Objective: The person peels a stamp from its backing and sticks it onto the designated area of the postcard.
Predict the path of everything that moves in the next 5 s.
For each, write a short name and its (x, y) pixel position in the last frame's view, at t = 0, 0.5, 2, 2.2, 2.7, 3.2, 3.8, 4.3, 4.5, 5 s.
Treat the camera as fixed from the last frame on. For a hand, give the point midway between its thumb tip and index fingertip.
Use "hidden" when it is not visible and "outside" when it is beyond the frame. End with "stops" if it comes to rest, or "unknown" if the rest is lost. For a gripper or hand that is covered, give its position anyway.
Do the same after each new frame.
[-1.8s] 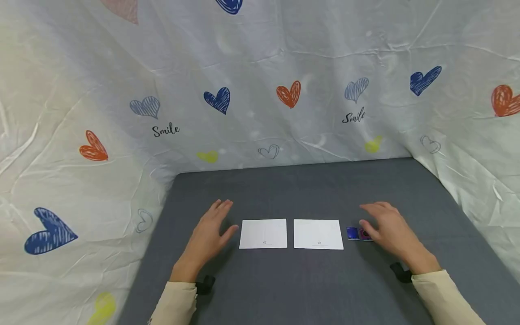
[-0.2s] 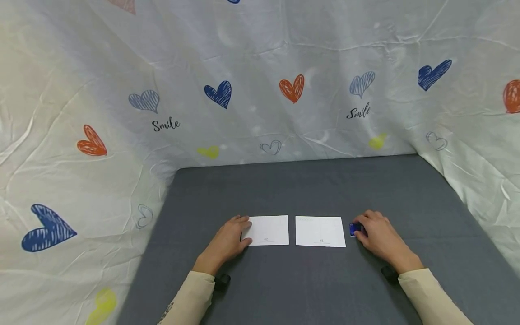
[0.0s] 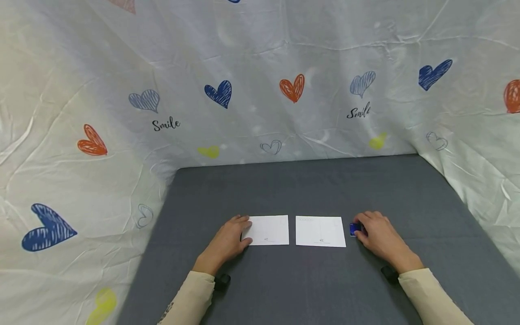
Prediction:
blue stamp: (355, 229) (355, 230) (333, 224) (327, 224) (313, 227) (306, 229) (301, 228) (295, 228) (294, 229) (289, 232)
left hand: (236, 229) (236, 230) (236, 230) (236, 230) (236, 230) (236, 230) (243, 225) (258, 226) (264, 229) (269, 231)
right hand: (337, 226) (337, 223) (317, 217) (311, 217) (297, 220) (289, 222) (284, 221) (279, 222) (278, 222) (272, 224)

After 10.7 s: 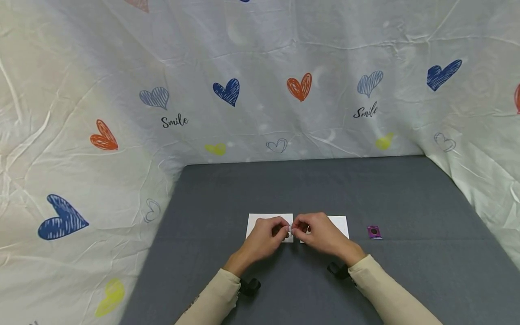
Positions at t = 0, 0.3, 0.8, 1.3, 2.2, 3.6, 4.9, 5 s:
small white stamp backing paper: hidden hidden hidden (292, 231) (293, 228) (318, 221) (347, 216) (350, 215)
left hand: (273, 227) (273, 229) (273, 229) (270, 229) (268, 227) (263, 225) stops
right hand: (276, 229) (275, 229) (277, 229) (279, 228) (280, 226) (305, 220) (334, 214) (336, 213)

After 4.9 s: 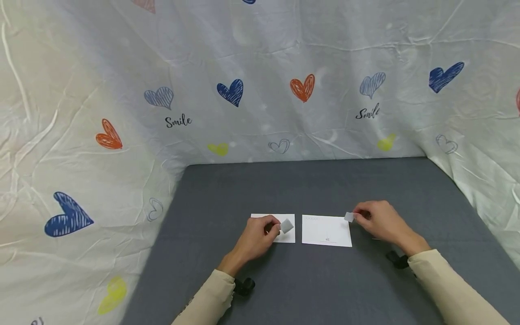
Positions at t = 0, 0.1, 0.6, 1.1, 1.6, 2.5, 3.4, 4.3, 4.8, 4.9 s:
small white stamp backing paper: (349, 217) (352, 216) (365, 213) (374, 211) (369, 216) hidden hidden hidden (371, 217) (371, 217)
right hand: (336, 214) (338, 214) (351, 211) (362, 213) (355, 220) (343, 217) (330, 216) (312, 214) (297, 217) (295, 219)

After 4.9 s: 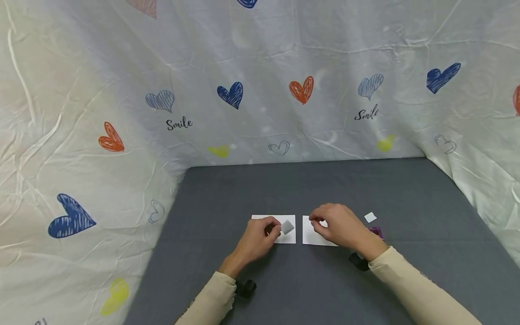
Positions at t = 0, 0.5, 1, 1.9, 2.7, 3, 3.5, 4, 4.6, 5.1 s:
right hand: (295, 219) (284, 227) (277, 230) (276, 231) (280, 228) (279, 228) (277, 226) (278, 226) (277, 226) (276, 221)

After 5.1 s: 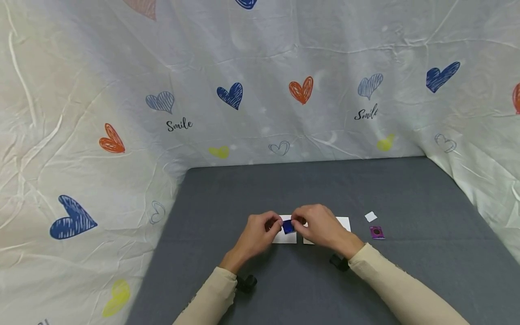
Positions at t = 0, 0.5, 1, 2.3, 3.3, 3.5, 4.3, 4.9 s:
blue stamp: (288, 227) (286, 217) (287, 215) (290, 219) stops
left hand: (266, 221) (265, 212) (266, 209) (270, 214) stops

